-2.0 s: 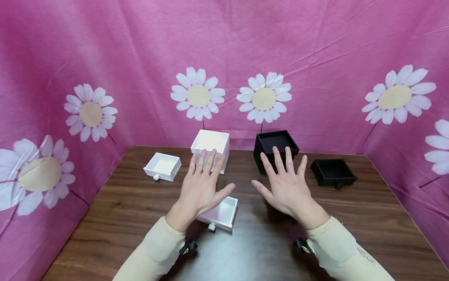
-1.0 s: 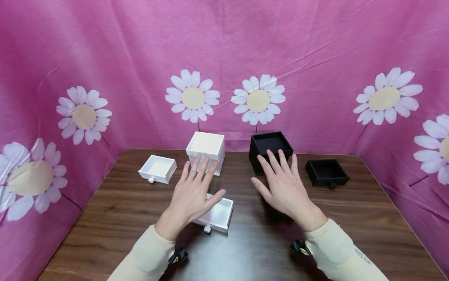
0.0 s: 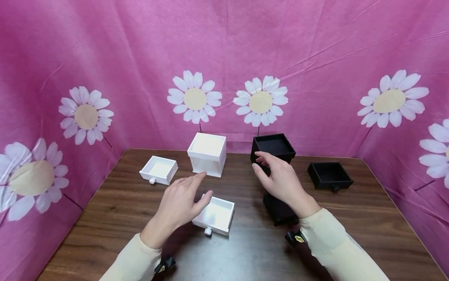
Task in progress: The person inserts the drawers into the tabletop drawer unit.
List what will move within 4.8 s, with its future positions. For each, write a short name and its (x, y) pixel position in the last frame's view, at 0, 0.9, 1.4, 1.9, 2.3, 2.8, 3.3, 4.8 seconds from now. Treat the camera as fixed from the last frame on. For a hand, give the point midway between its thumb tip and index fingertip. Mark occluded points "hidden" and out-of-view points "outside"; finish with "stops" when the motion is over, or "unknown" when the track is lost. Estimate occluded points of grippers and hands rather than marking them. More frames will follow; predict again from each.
left hand: (211, 184) (200, 195) (198, 211) (203, 227) (206, 233) (209, 239) (213, 240) (209, 229)
right hand: (259, 160) (246, 154) (238, 150) (233, 147) (229, 146) (226, 146) stops

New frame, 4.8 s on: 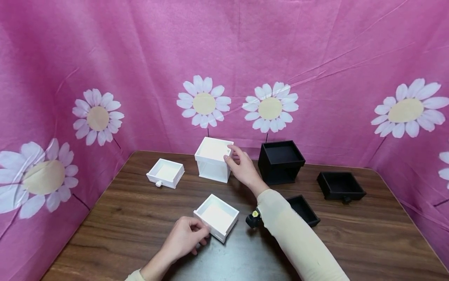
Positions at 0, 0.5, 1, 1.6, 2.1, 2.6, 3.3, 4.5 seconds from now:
small white drawer with knob: (216, 217) (214, 214) (209, 200) (204, 191) (204, 187) (207, 183) (209, 180) (212, 176)
left hand: (214, 236) (212, 231) (208, 218) (205, 208) (206, 203) (208, 200) (211, 196) (213, 188)

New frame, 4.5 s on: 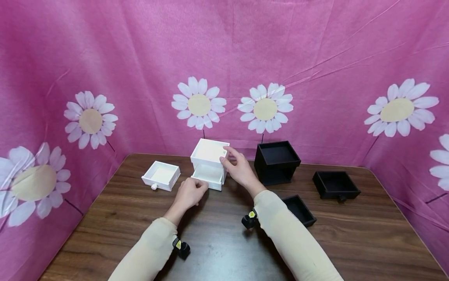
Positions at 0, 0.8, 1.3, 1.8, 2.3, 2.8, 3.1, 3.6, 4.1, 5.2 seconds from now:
left hand: (210, 190) (212, 185) (213, 182) (210, 182) (201, 189) (193, 190) (183, 190) (169, 190) (156, 190) (158, 190)

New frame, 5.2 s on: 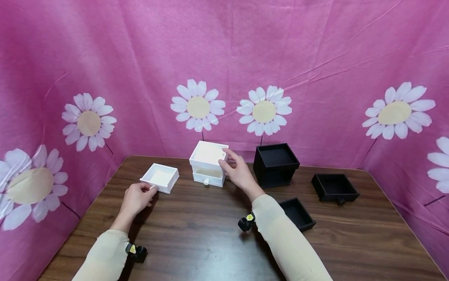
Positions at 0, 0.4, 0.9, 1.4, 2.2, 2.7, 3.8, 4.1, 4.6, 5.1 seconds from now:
small white drawer with knob: (159, 178) (157, 178) (156, 179) (160, 182) (171, 183) (179, 183) (196, 182) (199, 182) (200, 181) (202, 179)
left hand: (157, 193) (156, 193) (155, 194) (157, 197) (169, 199) (177, 200) (196, 200) (198, 198) (200, 197) (202, 195)

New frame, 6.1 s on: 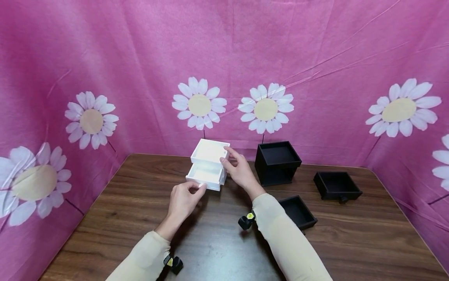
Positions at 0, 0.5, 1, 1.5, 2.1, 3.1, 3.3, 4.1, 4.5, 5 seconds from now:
left hand: (207, 188) (207, 186) (208, 183) (210, 178) (212, 175) (209, 175) (207, 177) (225, 185) (234, 186) (246, 183)
right hand: (226, 153) (226, 153) (226, 153) (226, 153) (226, 153) (227, 153) (230, 153) (251, 168) (259, 172) (268, 178)

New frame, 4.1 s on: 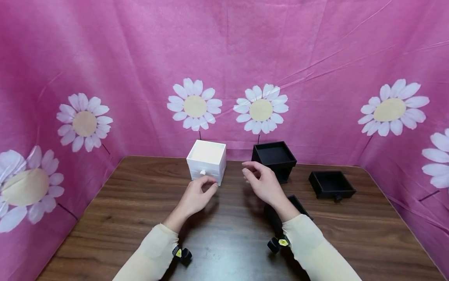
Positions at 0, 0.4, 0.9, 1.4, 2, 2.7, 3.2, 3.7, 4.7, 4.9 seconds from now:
left hand: (221, 185) (231, 187) (242, 183) (250, 176) (255, 168) (260, 157) (264, 152) (268, 154) stops
right hand: (247, 169) (255, 172) (264, 178) (274, 183) (283, 189) (300, 203) (314, 221) (309, 234) (300, 239) (299, 238)

